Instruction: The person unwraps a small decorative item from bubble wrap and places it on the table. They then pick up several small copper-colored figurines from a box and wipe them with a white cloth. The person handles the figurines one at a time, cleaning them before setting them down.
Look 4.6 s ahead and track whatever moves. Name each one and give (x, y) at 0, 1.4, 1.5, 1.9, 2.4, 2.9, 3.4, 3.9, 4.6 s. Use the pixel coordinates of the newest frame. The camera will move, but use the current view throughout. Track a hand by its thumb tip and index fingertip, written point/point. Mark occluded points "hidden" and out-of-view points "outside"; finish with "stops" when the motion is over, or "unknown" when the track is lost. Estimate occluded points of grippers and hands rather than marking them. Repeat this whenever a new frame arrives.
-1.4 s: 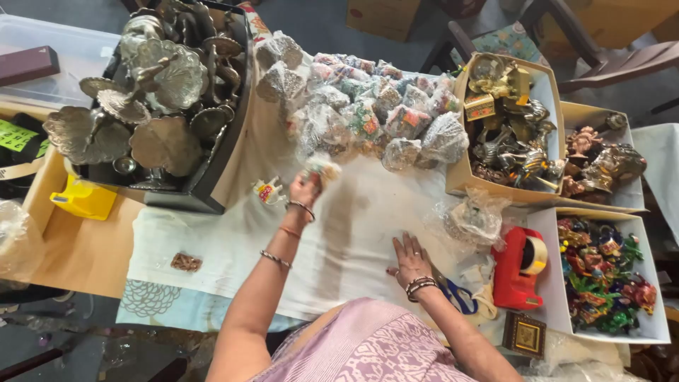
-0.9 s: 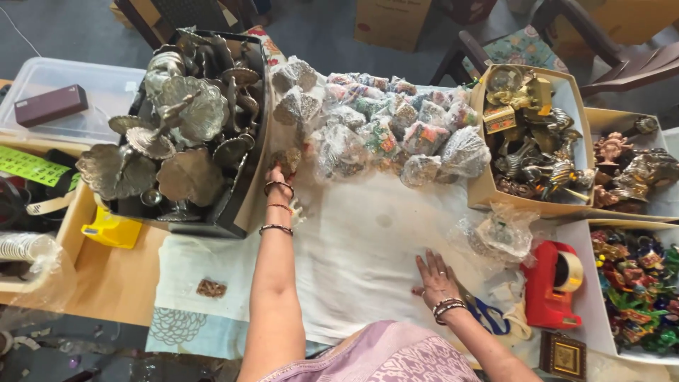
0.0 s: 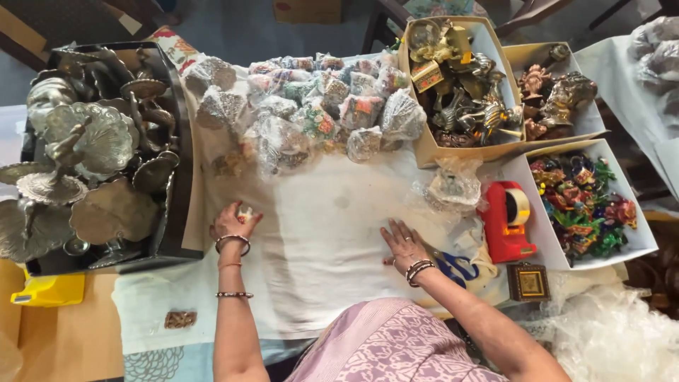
white painted elephant figurine: (245, 213) (368, 233) (368, 234) (368, 234) (368, 234) (368, 234) (368, 234) (367, 235) (389, 240)
clear bubble wrap sheet: (453, 188) (453, 188) (461, 179) (457, 176) (374, 222) (381, 204) (355, 211) (334, 210) (352, 202)
left hand: (261, 216)/(240, 203) (358, 245)/(348, 221) (350, 242)/(341, 223) (354, 241)/(349, 228) (381, 240)/(371, 223) (346, 227)/(343, 213) (324, 228)/(318, 214) (309, 239)/(305, 227) (364, 245)/(362, 241)
right hand: (384, 262)/(382, 228) (416, 222)/(412, 206) (457, 203)/(445, 186) (484, 172)/(491, 166) (397, 229)/(394, 223) (443, 205)/(439, 204) (401, 229)/(408, 219) (374, 254)/(362, 231) (390, 255)/(394, 234)

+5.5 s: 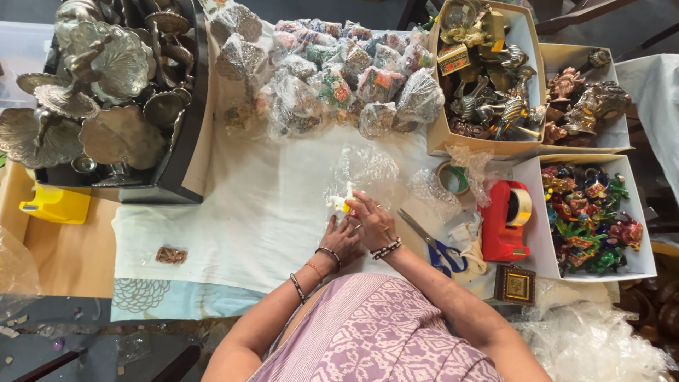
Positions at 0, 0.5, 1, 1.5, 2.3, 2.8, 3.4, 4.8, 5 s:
white painted elephant figurine: (344, 203) (359, 206) (357, 207) (362, 212) (362, 207) (362, 213) (377, 217) (377, 212) (366, 208)
clear bubble wrap sheet: (362, 180) (365, 183) (366, 181) (368, 179) (367, 177) (369, 182) (374, 196) (366, 193) (367, 195)
left hand: (363, 254)/(360, 231) (345, 250)/(353, 234) (357, 222)/(357, 217) (354, 202)/(351, 202) (357, 222)/(363, 206) (357, 224)/(359, 205) (374, 208)/(367, 206) (372, 214)/(372, 200) (366, 215)/(369, 202)
right hand: (352, 217)/(350, 200) (363, 218)/(360, 203) (364, 221)/(358, 208) (368, 218)/(369, 205) (371, 210)/(368, 195) (369, 222)/(366, 201) (375, 222)/(375, 206) (384, 210)/(386, 197) (366, 224)/(366, 204)

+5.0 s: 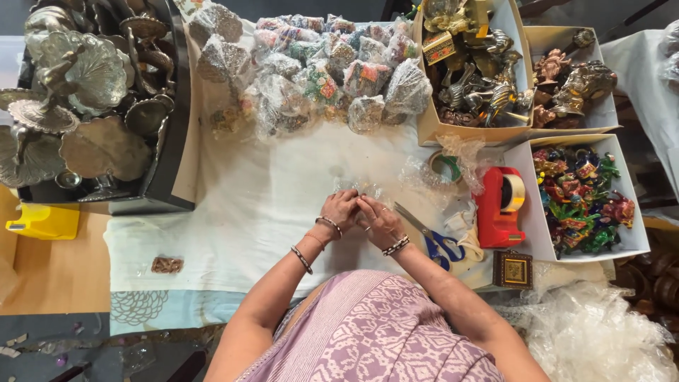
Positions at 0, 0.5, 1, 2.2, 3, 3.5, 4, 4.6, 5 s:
white painted elephant figurine: (359, 204) (358, 201) (360, 212) (368, 197) (367, 190) (366, 196) (369, 203) (358, 183) (365, 190)
clear bubble wrap sheet: (359, 191) (358, 194) (358, 212) (363, 182) (368, 182) (366, 191) (369, 202) (358, 182) (365, 188)
left hand: (359, 211)/(361, 198) (358, 203)/(352, 194) (355, 215)/(351, 209) (356, 199)/(356, 198) (368, 203)/(361, 190) (375, 212)/(371, 196) (379, 224)/(375, 189) (363, 190)/(351, 180) (359, 188)/(363, 177)
right hand: (359, 220)/(358, 199) (359, 222)/(359, 197) (368, 207)/(365, 204) (381, 192)/(374, 193) (373, 202)/(374, 194) (382, 207)/(368, 185) (381, 201)/(373, 191) (383, 199)/(370, 196) (389, 197)/(382, 191)

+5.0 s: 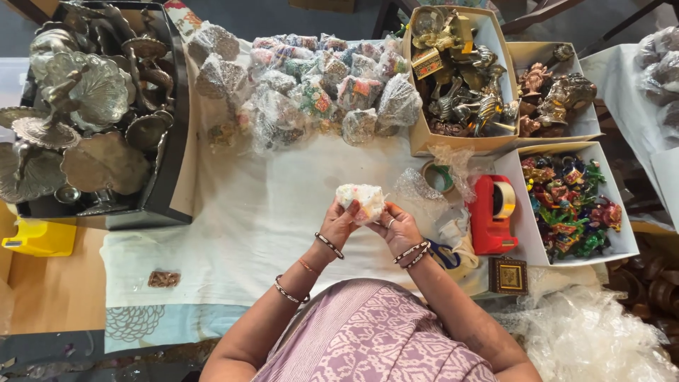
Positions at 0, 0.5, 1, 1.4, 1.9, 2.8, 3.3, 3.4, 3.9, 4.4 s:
small bubble-wrapped green and red figurine: (221, 135) (221, 135) (221, 135) (221, 135) (221, 135) (221, 135) (221, 135) (221, 135) (221, 135) (243, 121)
white painted elephant figurine: (361, 203) (330, 200) (310, 210) (304, 203) (241, 141) (308, 90) (380, 57) (388, 65) (380, 67) (381, 69)
clear bubble wrap sheet: (361, 201) (330, 200) (312, 212) (304, 203) (241, 141) (308, 90) (380, 55) (390, 64) (380, 66) (381, 69)
left hand: (355, 201)/(359, 190) (330, 202)/(328, 197) (317, 210)/(313, 208) (304, 200)/(301, 201) (236, 139)/(236, 137) (310, 95)/(304, 86) (378, 47)/(377, 55) (384, 59)/(383, 67) (376, 66)/(367, 56) (244, 120)/(224, 110)
right hand: (384, 209)/(377, 204) (379, 222)/(379, 216) (375, 236)/(374, 235) (376, 235)/(377, 234) (379, 236)/(380, 236) (363, 238)/(357, 217) (362, 238)/(361, 218) stops

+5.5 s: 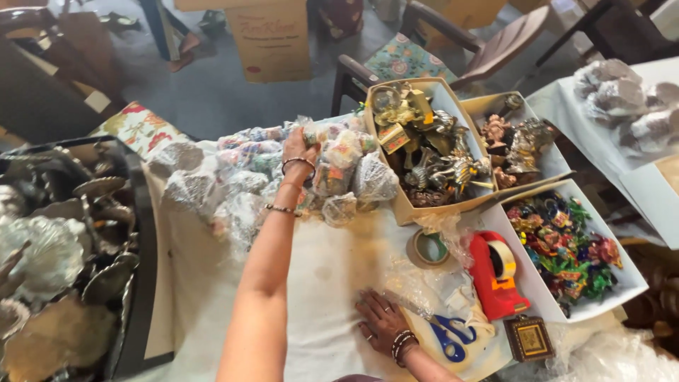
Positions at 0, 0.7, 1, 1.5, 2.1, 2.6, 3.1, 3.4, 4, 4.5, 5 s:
small bubble-wrapped green and red figurine: (308, 134) (282, 223) (282, 223) (292, 280) (296, 268) (283, 248) (263, 178) (274, 186) (262, 186) (262, 203) (262, 203)
left hand: (320, 142)/(304, 127) (345, 258)/(336, 225) (329, 319)/(328, 292) (291, 275)/(280, 259) (304, 275)/(290, 257) (287, 249)/(285, 243) (269, 194)/(255, 169) (292, 204)/(271, 181) (278, 201)/(261, 180) (290, 218)/(276, 194) (336, 303)/(328, 274)

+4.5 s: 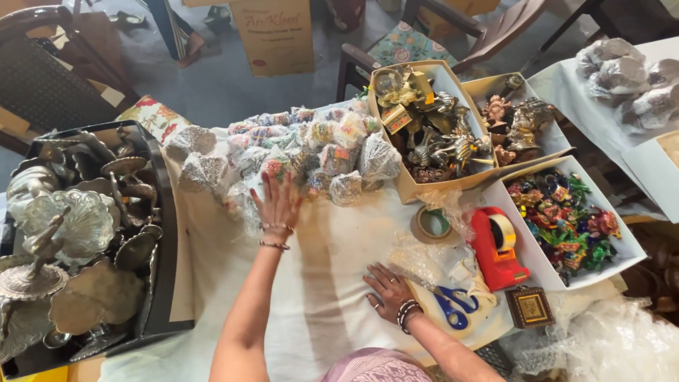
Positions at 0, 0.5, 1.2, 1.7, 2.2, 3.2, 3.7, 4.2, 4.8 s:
green and orange painted figurine: hidden hidden hidden hidden hidden (546, 226) (411, 301) (325, 294) (444, 258)
left hand: (301, 195)/(287, 172) (347, 274)/(338, 248) (341, 298)/(333, 269) (333, 295)/(325, 267) (335, 292)/(320, 269) (364, 293)/(340, 277) (418, 312)/(404, 287) (339, 296)/(329, 293) (380, 307)/(371, 283)
right hand: (370, 295)/(366, 276) (369, 297)/(365, 279) (379, 320)/(374, 296) (376, 325)/(370, 303) (506, 262)/(500, 258) (554, 222)/(560, 216) (423, 287)/(414, 274) (401, 285)/(401, 265) (436, 265)/(441, 246)

